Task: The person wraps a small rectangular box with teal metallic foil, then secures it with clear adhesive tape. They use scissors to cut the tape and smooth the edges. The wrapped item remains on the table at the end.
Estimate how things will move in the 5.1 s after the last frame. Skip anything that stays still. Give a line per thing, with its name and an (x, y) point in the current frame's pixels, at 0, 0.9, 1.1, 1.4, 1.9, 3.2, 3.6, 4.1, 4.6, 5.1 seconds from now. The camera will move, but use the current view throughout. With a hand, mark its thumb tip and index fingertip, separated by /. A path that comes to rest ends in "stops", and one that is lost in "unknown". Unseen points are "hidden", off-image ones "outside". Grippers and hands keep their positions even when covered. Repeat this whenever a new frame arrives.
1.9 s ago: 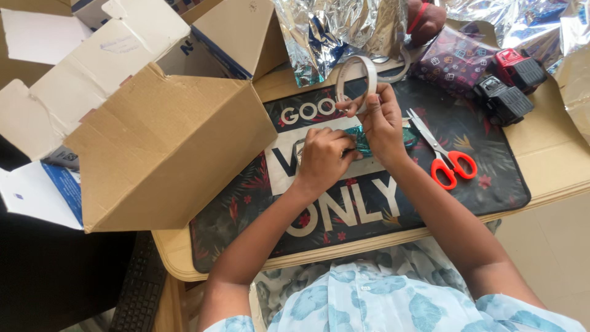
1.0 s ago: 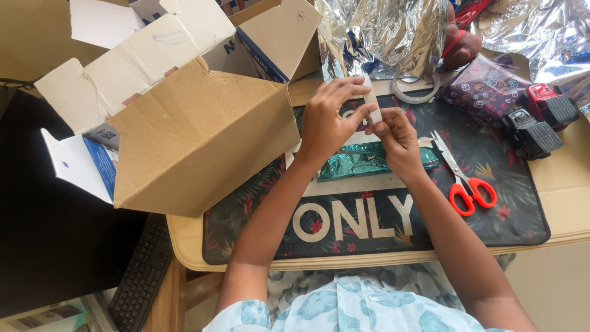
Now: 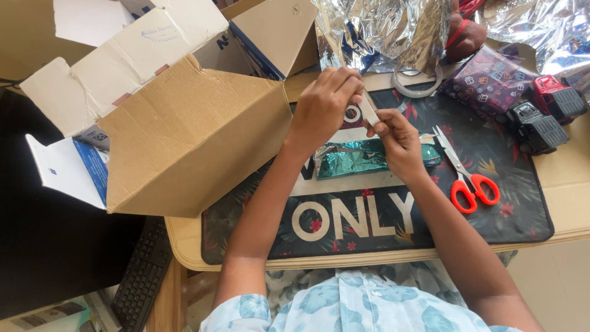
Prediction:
roll of clear adhesive tape: (365, 103) (371, 127) (373, 129) (378, 122) (382, 122) (395, 91) (385, 114) (368, 120) (355, 100) (354, 100)
left hand: (362, 93)/(358, 90) (361, 132)/(357, 133) (359, 132)/(369, 126) (361, 109)/(369, 116) (362, 112)/(371, 122) (362, 93)/(378, 78) (355, 99)/(376, 81) (338, 98)/(354, 92) (308, 81)/(332, 92) (328, 77)/(345, 69)
right hand: (377, 125)/(371, 119) (380, 130)/(381, 134) (393, 123)/(388, 130) (418, 106)/(403, 133) (422, 104)/(404, 132) (427, 104)/(407, 112) (439, 112)/(402, 132) (410, 131)/(374, 133) (398, 126)/(345, 86) (387, 117)/(346, 93)

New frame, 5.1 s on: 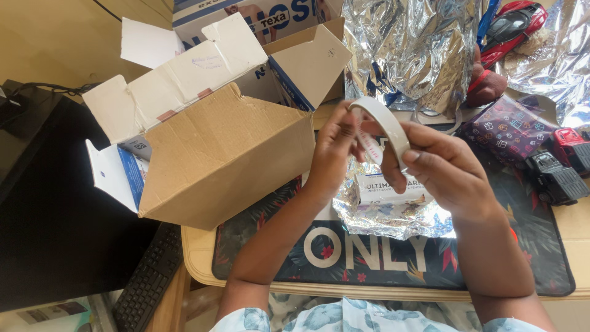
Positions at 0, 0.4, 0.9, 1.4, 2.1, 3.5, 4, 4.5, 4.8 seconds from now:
roll of clear adhesive tape: (378, 135) (380, 154) (376, 158) (380, 167) (389, 159) (397, 145) (402, 139) (364, 197) (349, 204)
left hand: (356, 112)/(371, 105) (356, 145)/(363, 122) (360, 177)/(359, 163) (364, 188)/(352, 174) (362, 160)/(362, 161) (367, 144)/(358, 139) (331, 115)/(340, 117) (379, 150)/(386, 151) (386, 157)/(395, 156)
right hand: (409, 154)/(373, 128) (411, 154)/(384, 156) (410, 187)/(381, 163) (394, 198)/(377, 180) (399, 186)/(380, 170) (428, 176)/(401, 148) (436, 176)/(413, 157) (409, 152)/(391, 143) (389, 169)/(382, 154)

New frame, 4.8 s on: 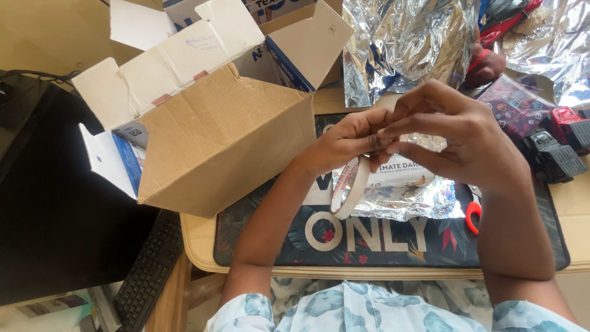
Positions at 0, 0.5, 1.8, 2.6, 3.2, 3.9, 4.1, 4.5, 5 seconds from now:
roll of clear adhesive tape: (351, 185) (368, 191) (354, 195) (329, 205) (327, 208) (327, 206) (324, 207) stops
red-handled scissors: (475, 207) (475, 207) (475, 207) (475, 207) (475, 207) (484, 192) (520, 183) (391, 212) (392, 203)
left hand: (388, 137)/(396, 136) (400, 178)/(399, 134) (379, 198)/(357, 114) (346, 221)/(324, 145) (340, 224)/(341, 179) (344, 219)/(339, 169) (338, 220)/(334, 172) stops
right hand: (392, 148)/(385, 132) (412, 149)/(409, 140) (375, 178)/(373, 152) (338, 189)/(337, 169) (336, 169)/(332, 163) (488, 210)/(510, 209) (515, 207)/(525, 203) (415, 232)/(406, 212) (415, 217)/(403, 198)

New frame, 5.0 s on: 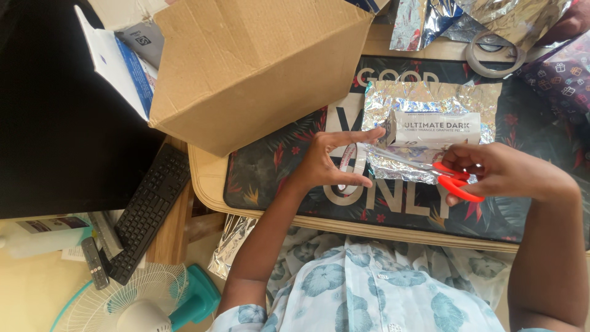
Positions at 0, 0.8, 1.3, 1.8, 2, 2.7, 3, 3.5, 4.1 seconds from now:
roll of clear adhesive tape: (351, 169) (351, 169) (351, 167) (415, 171) (512, 174) (552, 166) stops
red-handled scissors: (435, 172) (427, 165) (473, 171) (568, 175) (588, 179) outside stops
teal metallic foil sheet: (431, 130) (431, 130) (431, 130) (431, 130) (431, 130) (431, 130) (438, 132) (443, 140) (445, 150)
small white Ultimate Dark box: (433, 129) (433, 129) (433, 129) (433, 129) (433, 129) (433, 129) (433, 129) (433, 129) (437, 145)
left hand: (369, 187)/(376, 131) (369, 187)/(377, 130) (368, 187)/(375, 119) (428, 194)/(439, 111) (551, 200)/outside (485, 102)/(509, 57) (414, 88)/(428, 58) (410, 115)/(418, 110) (410, 156)/(413, 136)
right hand: (453, 190)/(441, 167) (443, 179)/(430, 165) (491, 190)/(487, 174) (563, 198)/(585, 199) (582, 203)/outside (518, 130)/(525, 117) (457, 98)/(457, 74) (477, 116)/(473, 108) (469, 152)/(472, 131)

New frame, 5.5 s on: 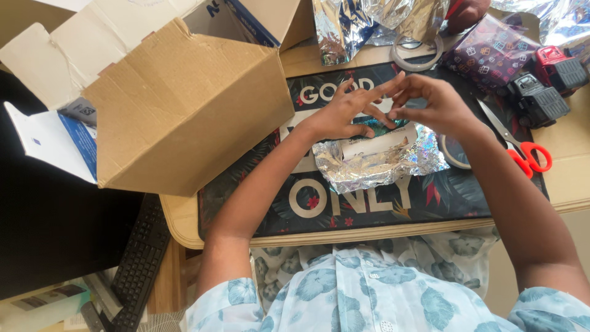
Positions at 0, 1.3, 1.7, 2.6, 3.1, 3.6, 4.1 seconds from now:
teal metallic foil sheet: (380, 152) (377, 160) (378, 160) (378, 154) (382, 143) (379, 139) (375, 132)
small white Ultimate Dark box: (378, 145) (376, 153) (378, 153) (376, 151) (384, 144) (381, 139) (378, 129)
left hand: (377, 137)/(398, 73) (361, 153)/(389, 84) (362, 154)/(379, 125) (363, 152)/(386, 124) (366, 184)/(365, 155) (352, 165)/(353, 159) (347, 142)/(346, 132)
right hand: (393, 114)/(393, 94) (377, 141)/(368, 116) (377, 140)/(370, 102) (387, 159)/(394, 130) (397, 187)/(406, 161) (398, 167)/(391, 149) (398, 140)/(401, 133)

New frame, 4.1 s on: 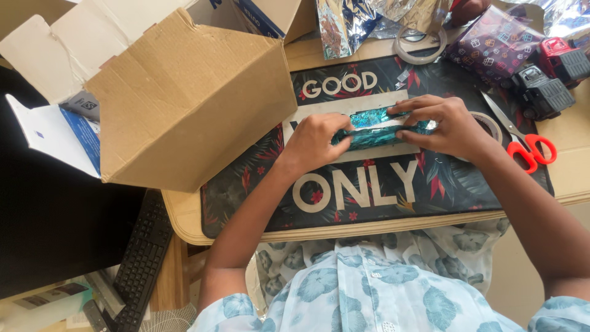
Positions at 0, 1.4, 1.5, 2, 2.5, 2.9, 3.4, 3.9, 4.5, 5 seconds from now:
roll of clear adhesive tape: (475, 136) (475, 136) (475, 136) (475, 136) (485, 141) (450, 86) (390, 64) (379, 62) (373, 69) (379, 83)
teal metallic foil sheet: (376, 129) (367, 131) (369, 130) (382, 136) (394, 136) (385, 139) (372, 138) stops
left hand: (348, 139)/(347, 129) (338, 127)/(332, 121) (332, 119)/(327, 111) (379, 140)/(392, 130) (384, 140)/(401, 128) (385, 139)/(381, 93) (376, 123)/(360, 67) (390, 73)/(384, 24) (375, 84)/(368, 23) (375, 112)/(383, 35)
right hand: (401, 137)/(404, 130) (387, 131)/(390, 122) (389, 130)/(391, 121) (409, 125)/(414, 110) (459, 162)/(476, 153) (465, 115)/(456, 113) (399, 87)/(394, 82) (380, 95)/(378, 88) (376, 106)/(372, 99) (370, 123)/(369, 96)

